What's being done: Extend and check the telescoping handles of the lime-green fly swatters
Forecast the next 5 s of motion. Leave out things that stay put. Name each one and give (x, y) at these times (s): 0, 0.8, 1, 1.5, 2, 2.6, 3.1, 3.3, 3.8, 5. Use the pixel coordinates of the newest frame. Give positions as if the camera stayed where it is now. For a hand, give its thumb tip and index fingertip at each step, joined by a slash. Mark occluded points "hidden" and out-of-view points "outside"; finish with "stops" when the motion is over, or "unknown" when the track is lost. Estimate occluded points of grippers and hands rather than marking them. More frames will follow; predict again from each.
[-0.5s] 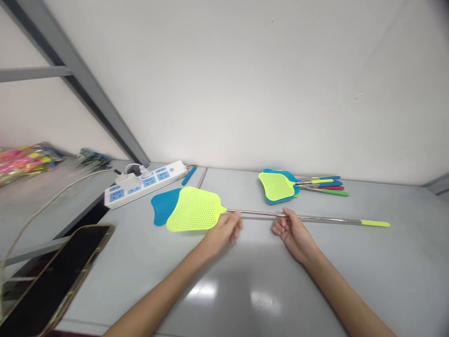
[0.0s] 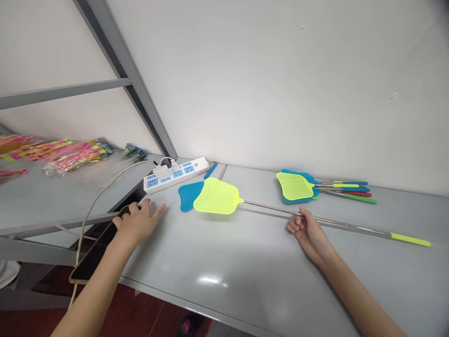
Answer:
lime-green fly swatter with extended telescoping handle: (282, 210) (280, 210) (278, 209) (278, 212) (277, 219) (276, 226) (278, 219) (277, 219) (283, 218) (287, 227)
left hand: (164, 204)/(149, 202) (226, 230)/(217, 213) (263, 228)/(253, 208) (263, 196)/(265, 209) (274, 210)/(267, 231) (278, 219)/(265, 235) (276, 211)/(268, 233) (274, 210)/(269, 233) (267, 212)/(268, 228) (268, 217)/(265, 236)
right hand: (302, 207)/(302, 223) (301, 207)/(302, 224) (302, 206)/(299, 224) (297, 209)/(294, 226) (291, 213)/(294, 236) (283, 218)/(285, 245) (285, 212)/(282, 234) (285, 213)/(284, 233) (289, 213)/(291, 231) (294, 219)/(301, 250)

